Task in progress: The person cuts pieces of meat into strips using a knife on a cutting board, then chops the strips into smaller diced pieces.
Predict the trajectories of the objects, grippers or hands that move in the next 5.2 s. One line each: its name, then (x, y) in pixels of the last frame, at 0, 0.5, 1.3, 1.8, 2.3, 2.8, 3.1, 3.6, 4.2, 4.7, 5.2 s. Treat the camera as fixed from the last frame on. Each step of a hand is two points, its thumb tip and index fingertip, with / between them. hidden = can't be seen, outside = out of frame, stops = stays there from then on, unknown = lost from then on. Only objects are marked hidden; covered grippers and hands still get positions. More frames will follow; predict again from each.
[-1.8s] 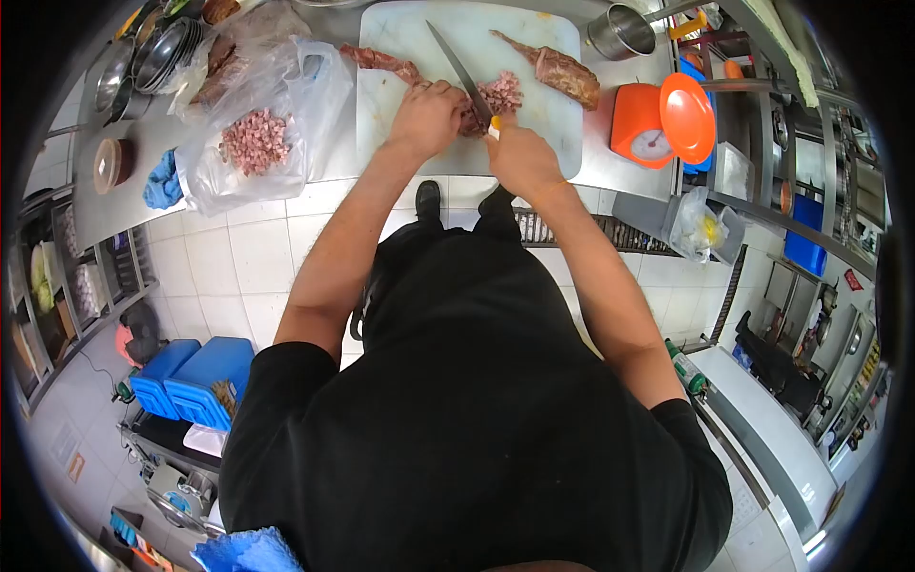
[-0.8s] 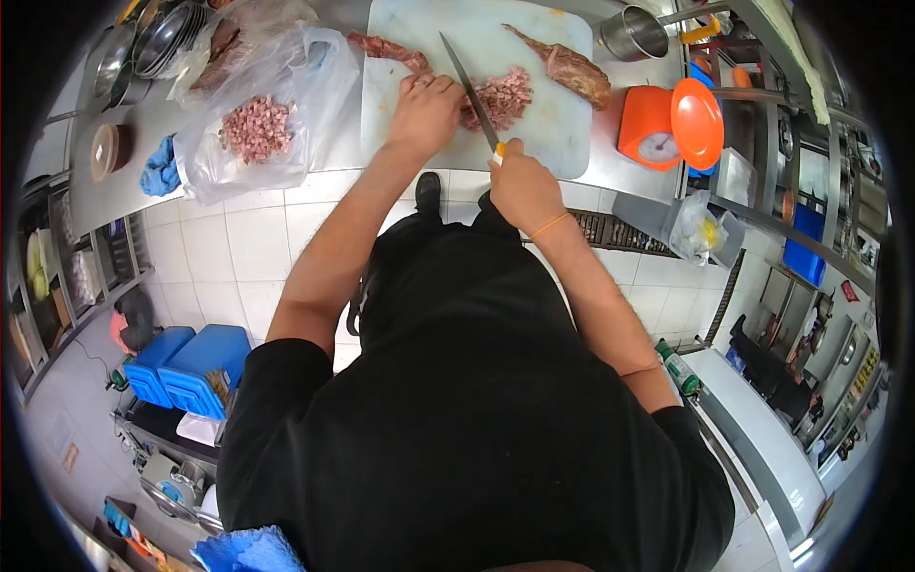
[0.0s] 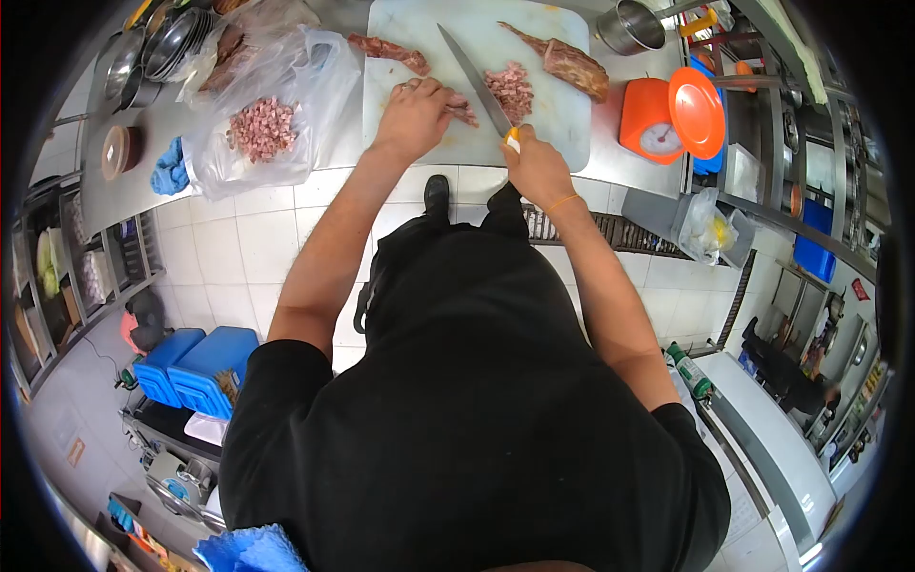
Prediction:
knife with yellow and white handle: (489, 100) (483, 110) (473, 109) (468, 105) (458, 106) (456, 103) (454, 111) (452, 107) (444, 108) (529, 115) (562, 125)
left hand: (444, 115)/(453, 98) (466, 128)/(463, 104) (463, 122)/(459, 105) (455, 125)/(452, 105) (447, 126)/(447, 107) (444, 126)/(444, 114) (444, 127)/(441, 118) (442, 124)/(442, 117) (442, 124)/(440, 120) (476, 118)/(479, 111) (502, 115)/(479, 73)
right hand: (506, 149)/(522, 138) (504, 160)/(521, 149) (488, 159)/(507, 150) (487, 158)/(502, 150) (479, 155)/(492, 146) (476, 155)/(487, 145) (467, 164)/(467, 147) (464, 154)/(472, 141) (458, 149)/(466, 138) (548, 170)/(564, 163) (565, 175)/(580, 178)

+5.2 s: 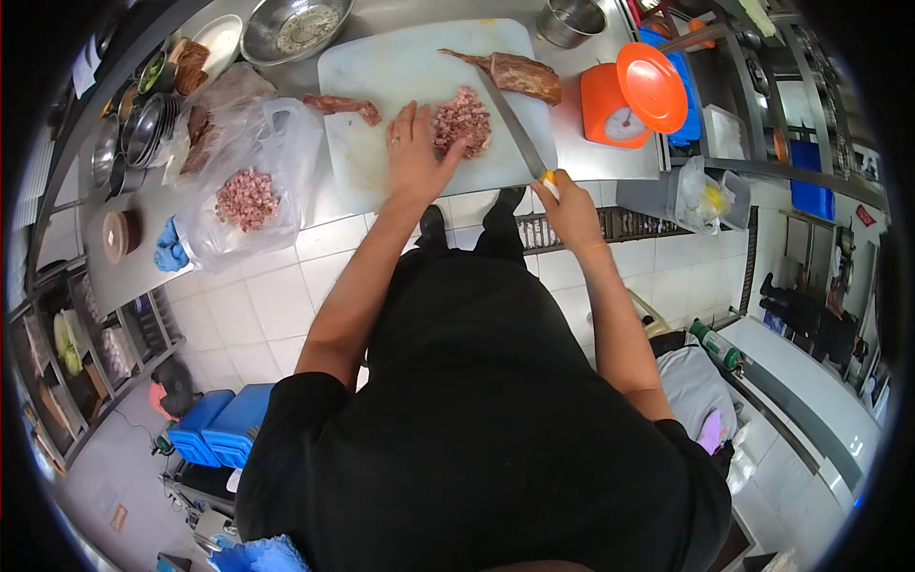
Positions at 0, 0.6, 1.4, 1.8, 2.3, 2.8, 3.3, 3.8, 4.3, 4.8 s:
knife with yellow and white handle: (520, 137) (486, 170) (409, 161) (262, 211) (461, 134) (509, 163) (450, 164) (386, 193) (485, 137) (462, 152)
pile of diced meat: (460, 123) (465, 117) (370, 99) (243, 188) (246, 198) stops
long reddish piece of meat: (343, 106) (343, 106) (343, 106) (343, 106) (343, 106) (343, 106) (343, 106) (343, 106) (366, 104) (413, 121)
left hand: (460, 142)/(428, 107) (482, 122)/(474, 104) (370, 92)/(367, 82) (211, 188)/(207, 186) (242, 177)/(238, 174) (442, 68)/(422, 53) (434, 84)/(427, 69) (239, 156)/(230, 148) (357, 111)/(358, 99) (418, 135)/(401, 110)
right hand: (533, 186)/(550, 185) (487, 205)/(495, 213) (411, 198)/(429, 194) (296, 237)/(309, 213) (487, 191)/(506, 185) (510, 213)/(514, 223) (449, 196)/(465, 201) (423, 221)/(441, 210) (501, 191)/(514, 200) (494, 203)/(515, 195)

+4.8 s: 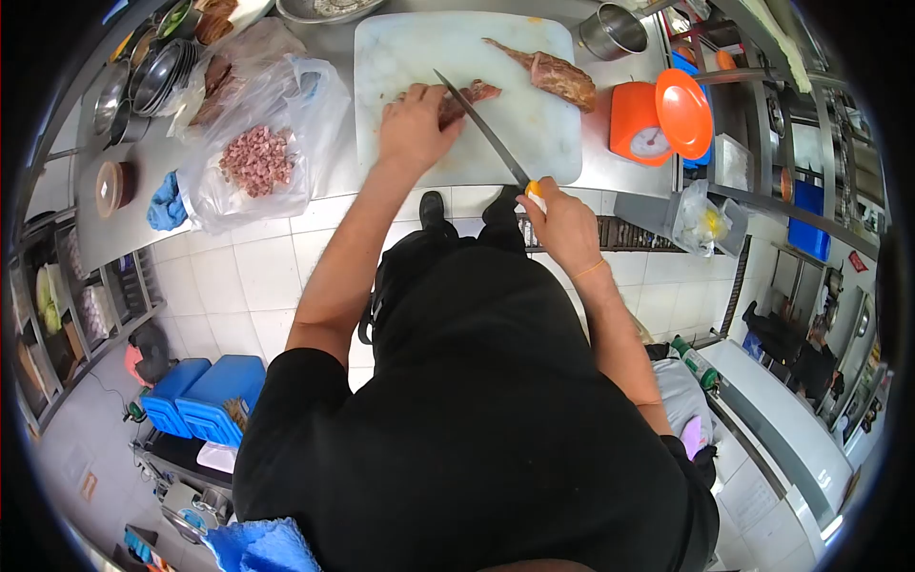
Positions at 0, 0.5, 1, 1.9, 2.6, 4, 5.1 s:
knife with yellow and white handle: (497, 144) (496, 145) (477, 124) (525, 158) (531, 161) (531, 146) (511, 121)
long reddish piece of meat: (450, 104) (450, 108) (478, 93) (471, 102) (464, 107) (502, 122) (503, 124)
left hand: (454, 120)/(440, 91) (452, 128)/(442, 96) (413, 107)/(400, 71) (449, 98)/(464, 80) (455, 103)/(471, 81) (504, 135)/(496, 108) (505, 137)/(500, 109)
right hand: (523, 200)/(544, 195) (525, 201)/(546, 193) (502, 171)/(521, 164) (540, 214)/(560, 212) (549, 220)/(569, 218) (550, 204)/(569, 202) (525, 172)/(541, 167)

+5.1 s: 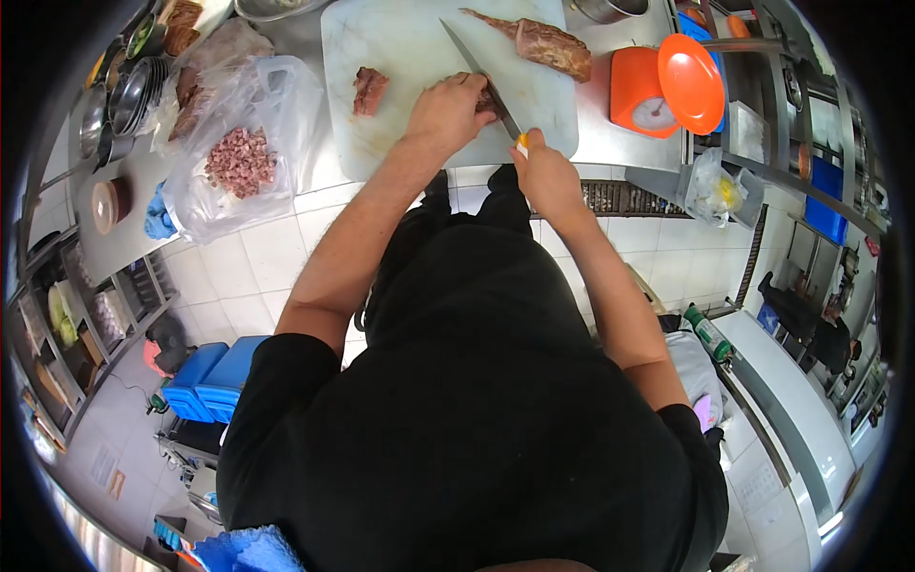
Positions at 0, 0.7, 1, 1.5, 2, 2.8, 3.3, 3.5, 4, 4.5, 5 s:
knife with yellow and white handle: (495, 97) (512, 129) (510, 129) (480, 88) (487, 97) (500, 114) (499, 127) (491, 119) (486, 100) (476, 91) (490, 94)
left hand: (488, 115)/(481, 85) (478, 109)/(471, 91) (478, 109)/(473, 92) (473, 113)/(472, 98) (471, 106)/(469, 98) (471, 103)/(465, 94) (470, 104)/(465, 94) (470, 104)/(465, 94) (468, 105)/(465, 96) (468, 106)/(467, 96) (480, 108)/(473, 94)
right hand: (513, 151)/(531, 145) (540, 191)/(559, 182) (535, 190)/(554, 182) (504, 142)/(522, 131) (511, 156)/(530, 136) (530, 183)/(548, 169) (517, 193)/(541, 182) (509, 180)/(531, 170) (506, 156)/(528, 149) (491, 150)/(512, 141) (509, 146)/(527, 137)

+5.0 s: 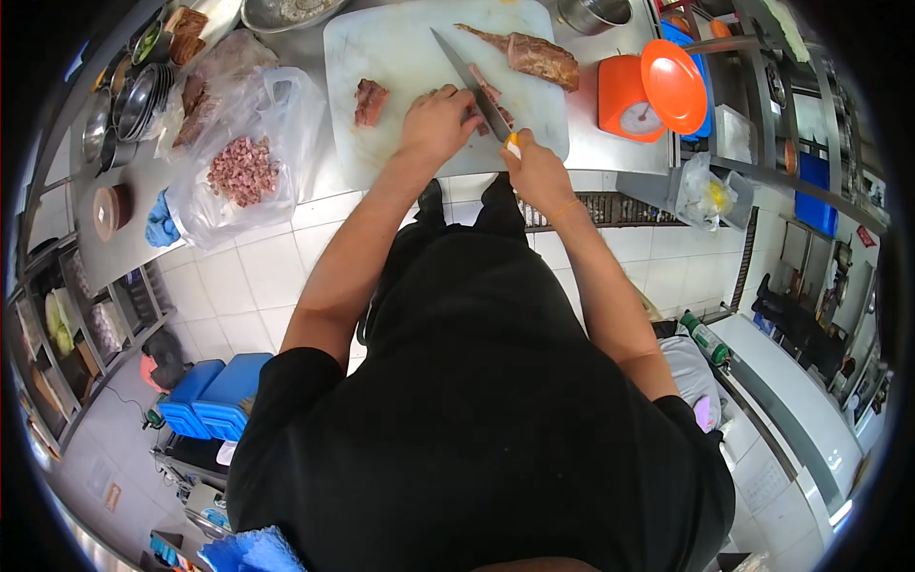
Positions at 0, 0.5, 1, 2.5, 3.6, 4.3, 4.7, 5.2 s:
knife with yellow and white handle: (485, 104) (483, 113) (469, 88) (479, 153) (480, 136) (469, 137) (472, 135) (473, 128)
long reddish piece of meat: (476, 117) (472, 115) (473, 113) (412, 113) (446, 118) (438, 114) stops
left hand: (476, 118)/(469, 104) (466, 118)/(465, 106) (466, 119)/(465, 110) (435, 112)/(421, 107) (448, 120)/(441, 101) (449, 121)/(432, 101) (441, 118)/(434, 104) (442, 118)/(439, 110)
right hand: (504, 153)/(520, 144) (504, 168)/(523, 160) (485, 137)/(503, 128) (507, 201)/(521, 193) (506, 191)/(524, 183) (492, 190)/(510, 184) (499, 189)/(517, 181) (502, 186)/(522, 178)

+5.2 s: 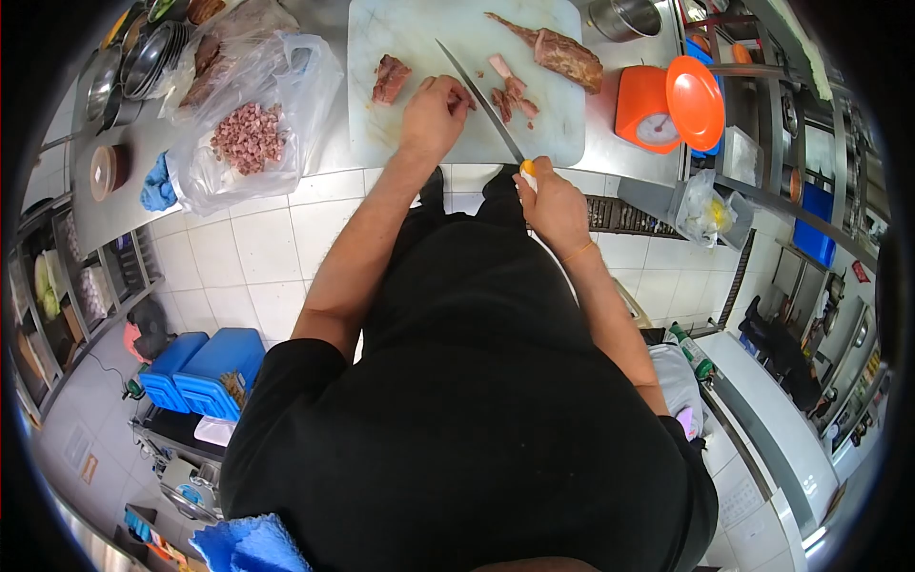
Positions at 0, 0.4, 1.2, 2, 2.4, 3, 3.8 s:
knife with yellow and white handle: (493, 117) (487, 118) (495, 111) (566, 166) (558, 170) (564, 170) (532, 161)
long reddish piece of meat: (460, 99) (458, 99) (460, 99) (502, 114) (503, 106) (497, 103) (473, 103)
left hand: (462, 103)/(461, 96) (458, 102)/(454, 93) (456, 100)/(456, 83) (499, 116)/(506, 105) (503, 100)/(511, 88) (486, 86)/(491, 72) (467, 100)/(466, 86)
right hand: (516, 179)/(537, 173) (520, 179)/(538, 169) (526, 172)/(544, 164) (578, 227)/(594, 225) (573, 234)/(588, 234) (576, 237)/(591, 238) (554, 220)/(567, 211)

